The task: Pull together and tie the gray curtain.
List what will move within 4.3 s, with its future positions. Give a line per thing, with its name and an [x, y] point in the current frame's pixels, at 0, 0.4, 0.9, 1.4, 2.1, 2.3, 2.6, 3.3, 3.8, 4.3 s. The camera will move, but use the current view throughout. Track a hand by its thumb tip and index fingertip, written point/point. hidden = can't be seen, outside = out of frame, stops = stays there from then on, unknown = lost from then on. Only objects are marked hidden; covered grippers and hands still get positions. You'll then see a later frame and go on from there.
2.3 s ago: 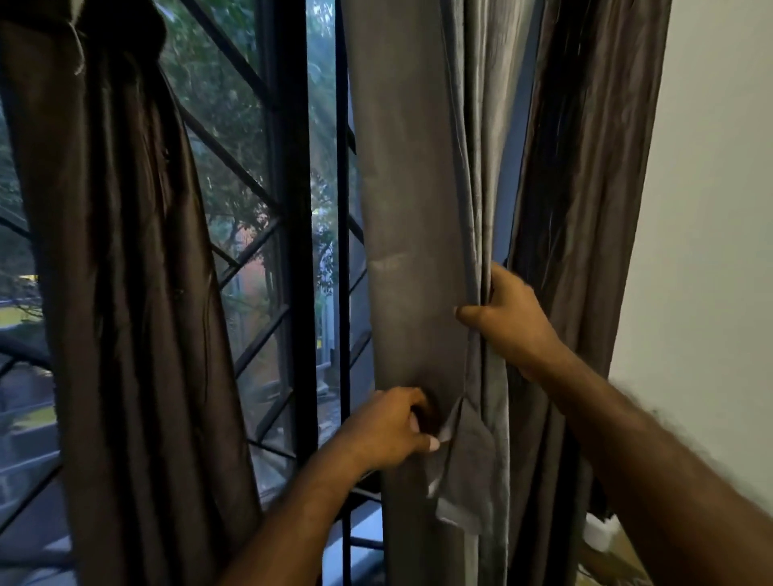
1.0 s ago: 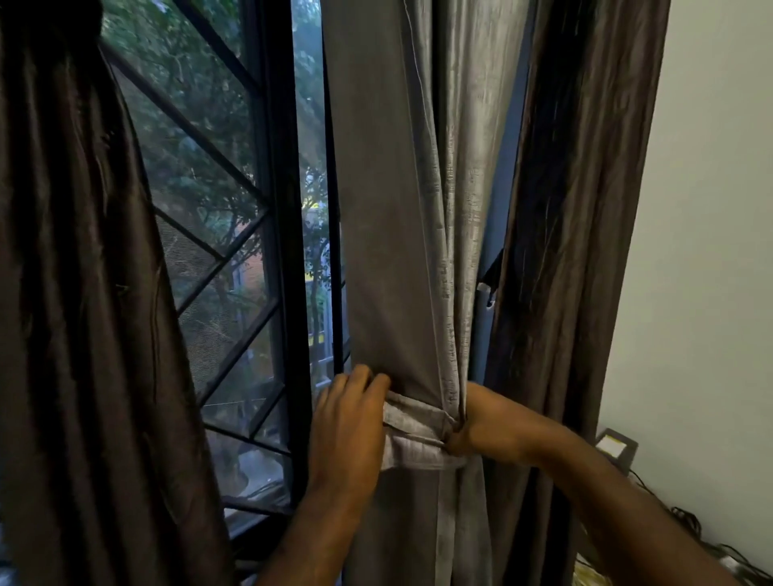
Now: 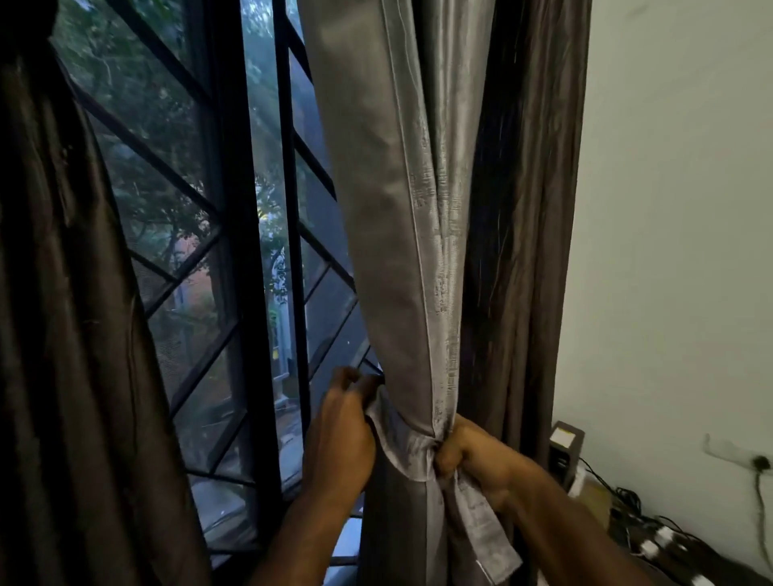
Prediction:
gray curtain: [408, 302] [409, 301] [416, 295] [424, 296] [377, 318] [363, 328] [367, 332] [367, 333] [370, 330] [386, 326]
left hand: [379, 397]/[388, 386] [373, 376]/[357, 389] [389, 384]/[403, 372] [394, 431]/[426, 404] [407, 404]/[400, 390] [395, 408]/[398, 392] [393, 412]/[399, 394] [401, 408]/[399, 391] [406, 409]/[402, 389] [426, 390]/[402, 389]
right hand: [438, 476]/[389, 440] [434, 470]/[393, 430] [437, 477]/[395, 435] [436, 468]/[406, 431] [443, 482]/[437, 419] [492, 462]/[500, 449] [462, 442]/[467, 427] [444, 416]/[433, 411] [429, 412]/[431, 407] [424, 413]/[419, 413]

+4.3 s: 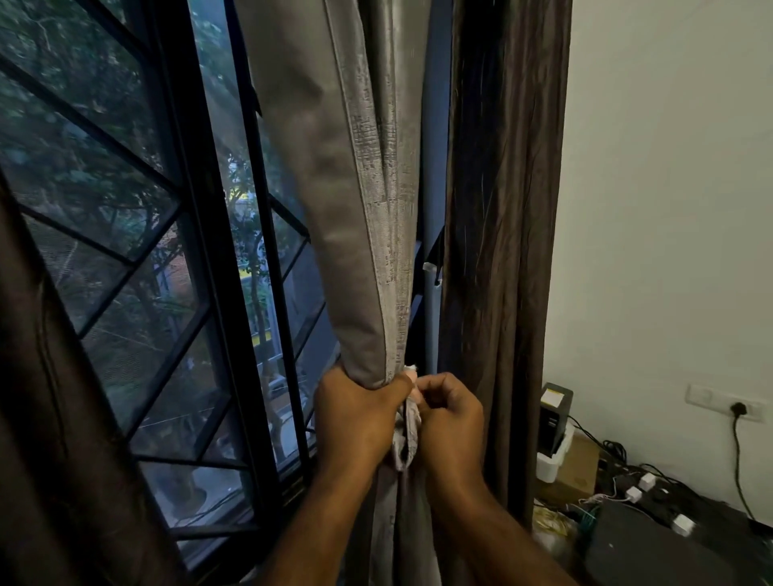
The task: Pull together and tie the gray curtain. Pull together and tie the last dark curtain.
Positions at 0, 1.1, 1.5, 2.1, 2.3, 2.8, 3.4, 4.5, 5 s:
gray curtain: [368, 302] [366, 285] [366, 274] [369, 180] stops
dark brown curtain: [498, 266] [498, 266] [498, 266] [498, 266] [498, 266] [570, 63] [559, 45] outside [540, 54]
left hand: [412, 366]/[388, 366] [408, 361]/[382, 343] [403, 336]/[349, 307] [507, 200]/[483, 181] [523, 155]/[475, 127] [482, 177]/[481, 108] [474, 158]/[482, 104] [509, 103]/[493, 85] [490, 161]/[501, 106]
right hand: [412, 389]/[407, 390] [414, 376]/[398, 373] [411, 359]/[402, 353] [600, 193]/[597, 189] [616, 160]/[623, 159] [563, 141]/[578, 136] [539, 98]/[530, 97] [501, 80]/[493, 82] [505, 80]/[490, 93]

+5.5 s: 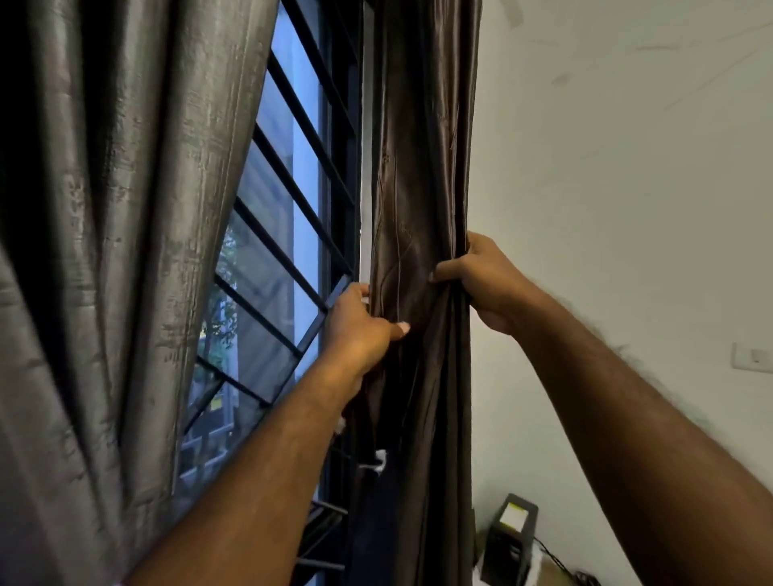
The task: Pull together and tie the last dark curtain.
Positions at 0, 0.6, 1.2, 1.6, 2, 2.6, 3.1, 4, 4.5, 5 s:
dark brown curtain: [420, 278] [435, 327] [431, 316] [454, 307] [454, 302] [400, 312] [405, 314] [406, 312] [407, 309] [413, 308]
left hand: [407, 327]/[381, 294] [393, 383]/[398, 363] [391, 365]/[402, 364] [395, 344]/[394, 342] [436, 379]/[456, 367] [410, 346]/[402, 329] [418, 358]/[421, 347] [422, 358]/[424, 335] [434, 372]/[417, 336] [433, 354]/[428, 328]
right hand: [428, 277]/[424, 246] [453, 359]/[429, 343] [436, 414]/[420, 331] [460, 397]/[436, 390] [445, 391]/[422, 366] [461, 405]/[460, 393] [438, 388]/[439, 371] [426, 352]/[427, 351] [422, 369]/[426, 354] [428, 359]/[430, 355]

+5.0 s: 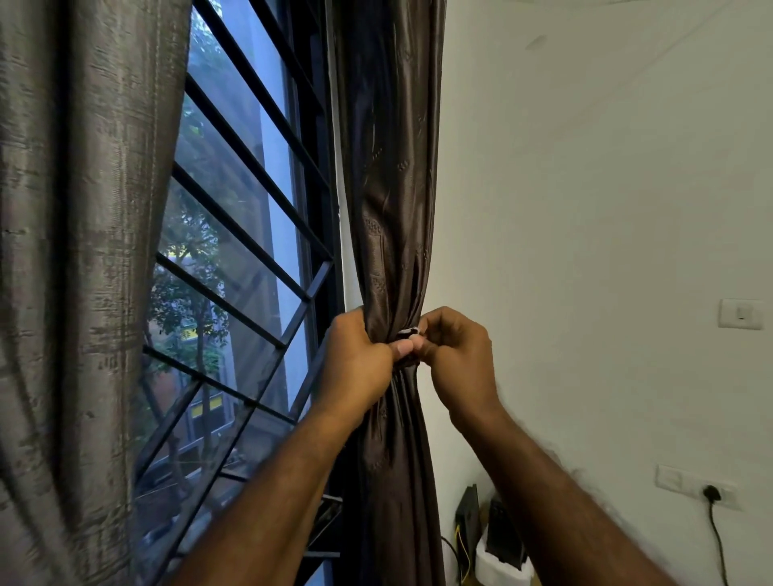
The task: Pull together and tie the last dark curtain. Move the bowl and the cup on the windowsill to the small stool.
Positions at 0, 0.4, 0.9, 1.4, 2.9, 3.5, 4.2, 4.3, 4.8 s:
left hand: [417, 337]/[410, 310] [424, 330]/[412, 313] [401, 322]/[397, 308] [398, 305]/[395, 306] unknown
right hand: [413, 342]/[414, 338] [414, 353]/[418, 336] [402, 348]/[405, 331] [434, 340]/[426, 320] unknown

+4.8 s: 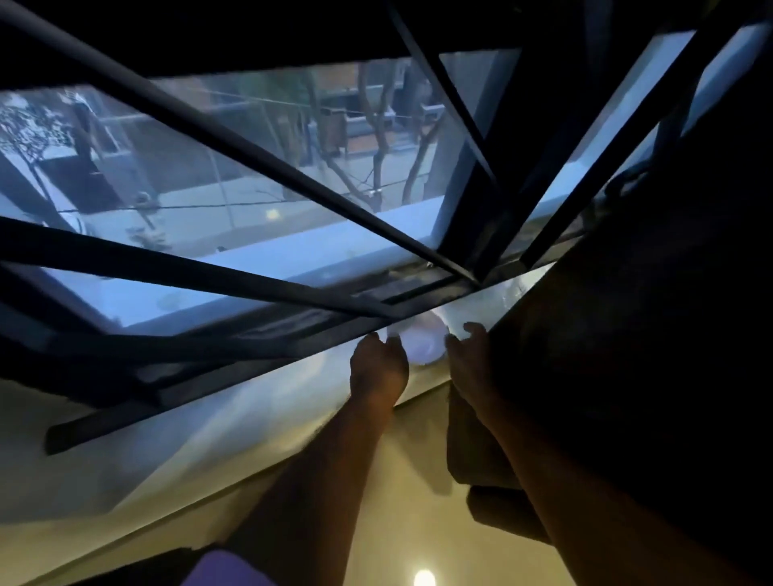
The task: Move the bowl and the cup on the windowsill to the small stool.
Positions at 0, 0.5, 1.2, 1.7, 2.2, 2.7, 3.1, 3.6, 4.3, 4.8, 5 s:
small white bowl: [419, 338] [424, 355] hidden hidden outside outside outside outside stops
left hand: [390, 335]/[386, 343] [400, 370]/[394, 346] unknown
right hand: [449, 342]/[460, 331] [451, 369]/[457, 357] unknown

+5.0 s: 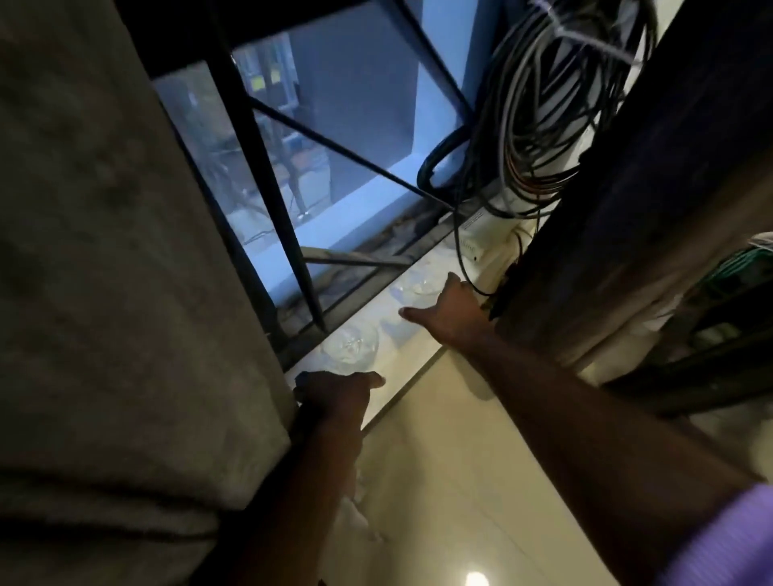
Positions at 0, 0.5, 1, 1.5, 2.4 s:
clear cut-glass cup: [351, 344] [355, 341] [502, 329] hidden outside
clear cut-glass cup: [419, 288] [425, 285] [589, 304] hidden outside
left hand: [386, 372]/[325, 382] [389, 353]/[334, 338] [543, 358]/[466, 319] unknown
right hand: [398, 310]/[453, 276] [403, 294]/[436, 270] [570, 302]/[605, 283] unknown

